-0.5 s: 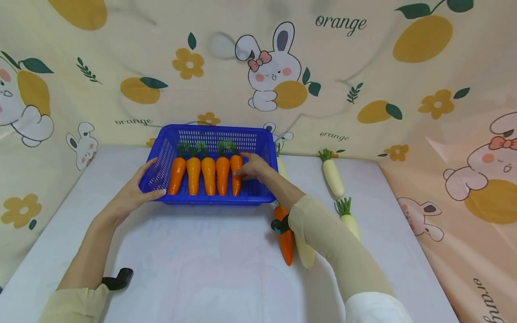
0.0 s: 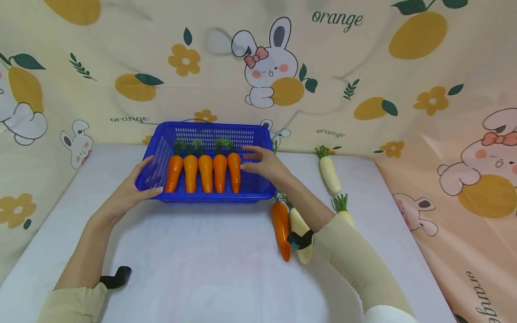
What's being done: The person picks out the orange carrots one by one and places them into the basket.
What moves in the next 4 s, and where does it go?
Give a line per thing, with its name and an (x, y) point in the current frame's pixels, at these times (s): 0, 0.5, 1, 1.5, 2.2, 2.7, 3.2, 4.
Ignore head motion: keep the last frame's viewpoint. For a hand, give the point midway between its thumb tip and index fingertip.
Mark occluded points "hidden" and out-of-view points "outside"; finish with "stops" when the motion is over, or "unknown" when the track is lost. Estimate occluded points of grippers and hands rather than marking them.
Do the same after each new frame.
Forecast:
large orange carrot: (281, 229) (281, 229) (281, 231) (280, 232) (289, 213) (282, 181) (258, 159) (244, 162)
white radish with green leaves: (301, 234) (301, 234) (301, 234) (316, 231) (312, 233) (309, 235) (309, 235) hidden
right hand: (247, 157) (277, 176) (280, 204) (277, 217) (290, 194) (284, 162) (259, 142) (248, 150)

